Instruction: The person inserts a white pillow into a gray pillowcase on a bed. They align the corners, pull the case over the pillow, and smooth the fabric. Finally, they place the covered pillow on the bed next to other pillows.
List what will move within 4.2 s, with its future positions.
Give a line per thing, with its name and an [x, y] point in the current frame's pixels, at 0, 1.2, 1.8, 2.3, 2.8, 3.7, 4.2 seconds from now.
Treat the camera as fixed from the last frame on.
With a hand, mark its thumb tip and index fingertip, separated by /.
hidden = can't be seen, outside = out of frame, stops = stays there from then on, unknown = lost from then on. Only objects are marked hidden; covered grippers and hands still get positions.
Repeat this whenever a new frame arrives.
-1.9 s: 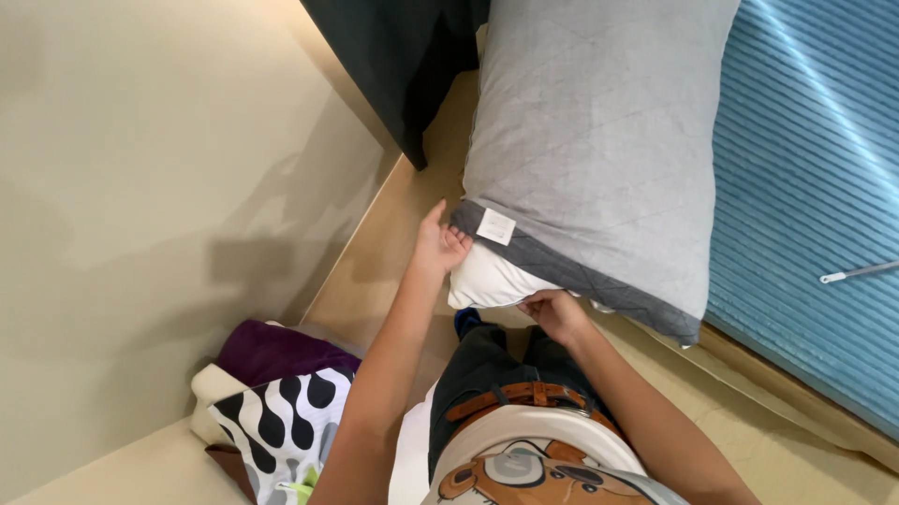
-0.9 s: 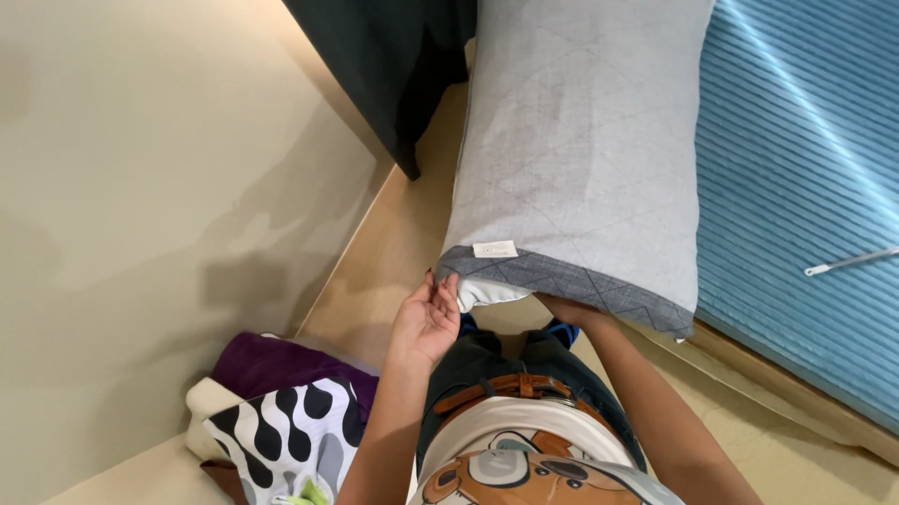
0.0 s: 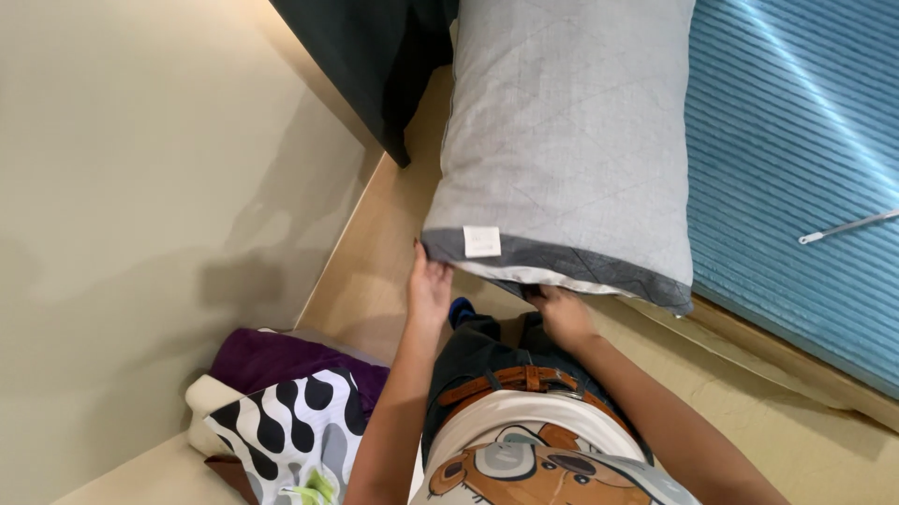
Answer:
pillow in gray pillowcase: [567, 119] [558, 117] [561, 118] [565, 106] [556, 104] [523, 112] [516, 113]
left hand: [418, 248]/[439, 241] [510, 260]/[506, 244] [509, 265]/[511, 245] [512, 258]/[518, 238] [504, 267]/[510, 244] [565, 320]/[575, 287] [572, 301]/[576, 287]
right hand: [546, 312]/[530, 297] [541, 298]/[527, 289] [539, 293]/[534, 266] [621, 277]/[611, 265] [657, 258]/[629, 236] [632, 298]/[614, 294] [622, 309]/[612, 296]

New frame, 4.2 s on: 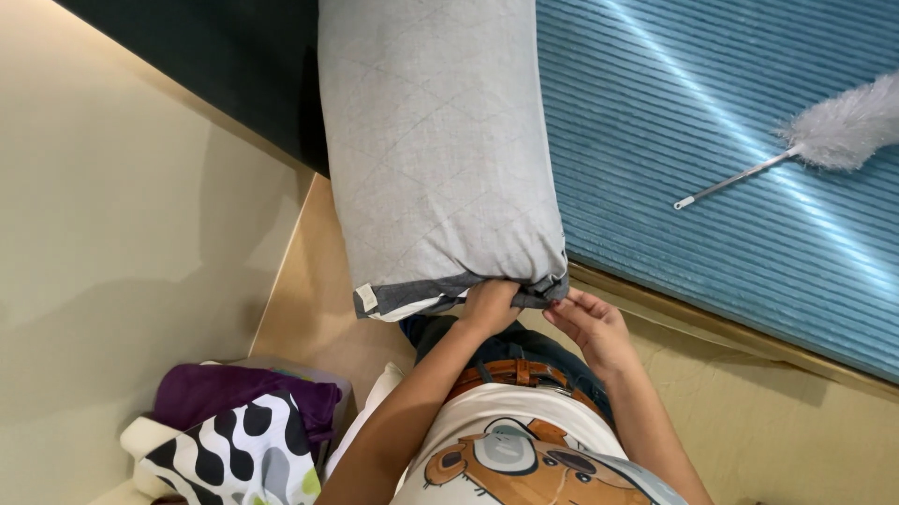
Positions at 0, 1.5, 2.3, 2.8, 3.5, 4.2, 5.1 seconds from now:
pillow in gray pillowcase: [438, 126] [435, 139] [439, 141] [439, 149] [442, 147] [441, 146] [434, 141]
left hand: [521, 300]/[524, 286] [502, 285]/[486, 279] [503, 304]/[492, 298] [508, 299]/[497, 295] [504, 295]/[496, 292] [486, 312]/[480, 293] [440, 317]/[449, 308]
right hand: [563, 304]/[554, 291] [527, 272]/[531, 273] [531, 318]/[535, 312] [554, 330]/[539, 304] [512, 323]/[532, 316] [529, 319]/[536, 317] [527, 331]/[515, 303]

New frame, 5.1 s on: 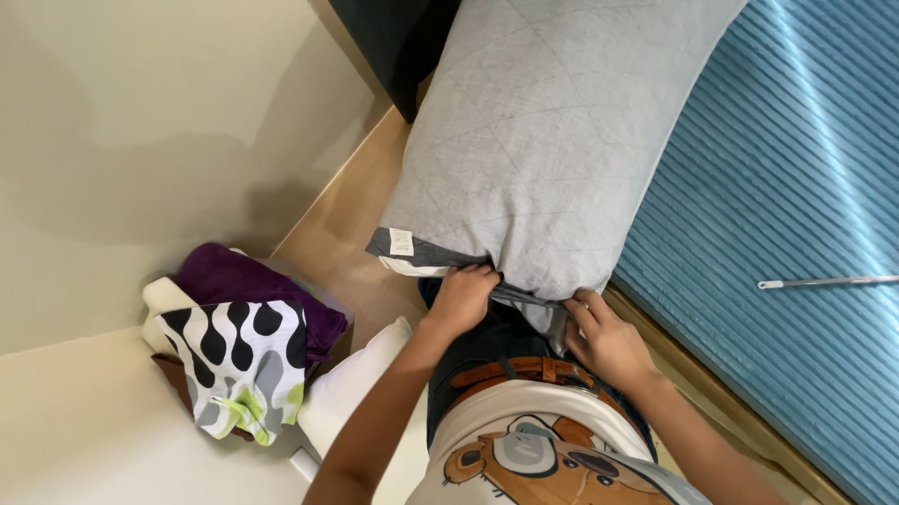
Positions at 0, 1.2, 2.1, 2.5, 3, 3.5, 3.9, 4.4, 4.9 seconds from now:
pillow in gray pillowcase: [548, 112] [548, 117] [586, 116] [582, 127] stops
left hand: [483, 288]/[495, 283] [494, 262]/[507, 257] [447, 249]/[468, 235] [445, 256]/[474, 243] [446, 268]/[457, 250] [452, 293]/[456, 296] [457, 287]/[452, 288] [419, 245]/[424, 258] [433, 273]/[422, 261]
right hand: [569, 333]/[568, 301] [531, 287]/[539, 281] [632, 301]/[634, 299] [612, 307]/[617, 307] [441, 297]/[421, 278] [470, 297]/[455, 294] [458, 287]/[449, 277] [489, 278]/[485, 276] [504, 298]/[509, 307]

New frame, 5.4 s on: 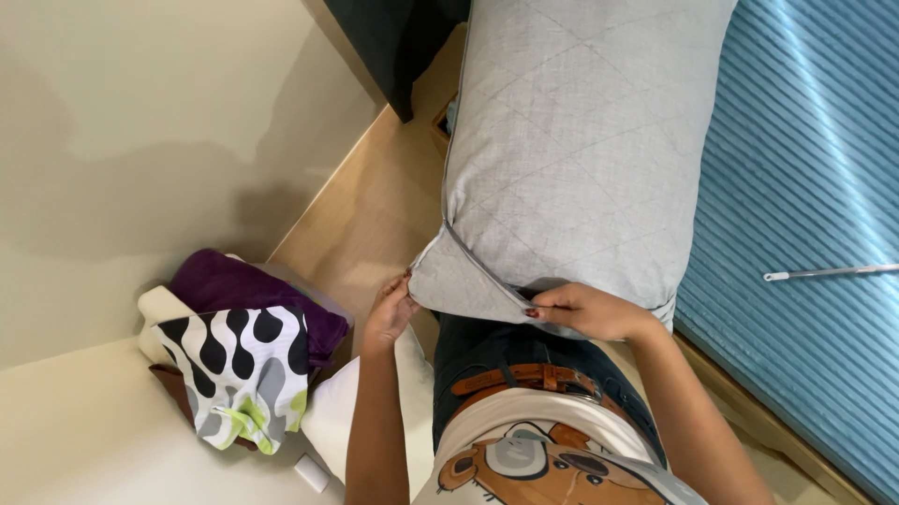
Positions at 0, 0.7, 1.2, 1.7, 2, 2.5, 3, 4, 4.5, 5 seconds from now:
pillow in gray pillowcase: [582, 137] [589, 137] [563, 138] [566, 134] [569, 134] [560, 132] [560, 136] [557, 128] [545, 132] [544, 150]
left hand: [405, 280]/[412, 275] [444, 289]/[440, 285] [386, 268]/[385, 270] [409, 297]/[396, 288] [386, 284]/[389, 284] [486, 288]/[475, 258] [506, 318]/[493, 307] [463, 278]/[441, 257] [363, 211]/[372, 208] [415, 251]/[410, 260]
right hand: [535, 313]/[545, 327] [543, 305]/[533, 309] [528, 309]/[528, 322] [533, 302]/[537, 316] [524, 312]/[512, 318] [594, 336]/[588, 331] [620, 332]/[625, 315] [657, 292]/[676, 301] [709, 286]/[696, 290] [653, 297]/[644, 302]

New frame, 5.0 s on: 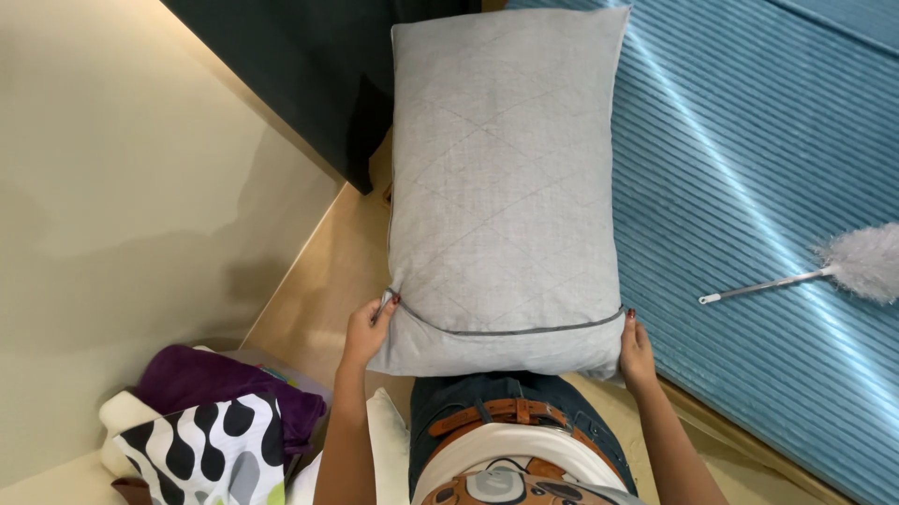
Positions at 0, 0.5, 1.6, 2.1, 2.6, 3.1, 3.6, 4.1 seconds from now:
pillow in gray pillowcase: [503, 194] [537, 196] hidden [707, 315] [703, 219] [671, 195] [671, 182] [654, 206]
left hand: [395, 304]/[391, 313] [460, 299]/[461, 310] [611, 110]/[620, 72] [517, 29]/[517, 51] outside [509, 113]/[494, 117] [492, 76]/[490, 99] [483, 96]/[468, 100]
right hand: [629, 316]/[623, 321] [553, 430]/[622, 369] unknown

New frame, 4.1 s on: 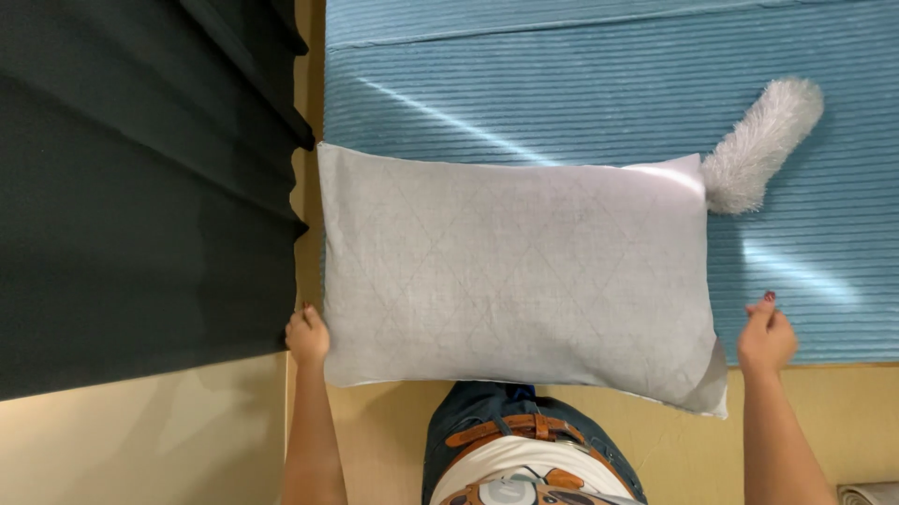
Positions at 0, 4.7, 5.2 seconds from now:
pillow in gray pillowcase: [517, 275] outside outside
left hand: [311, 306]/[305, 309] outside outside

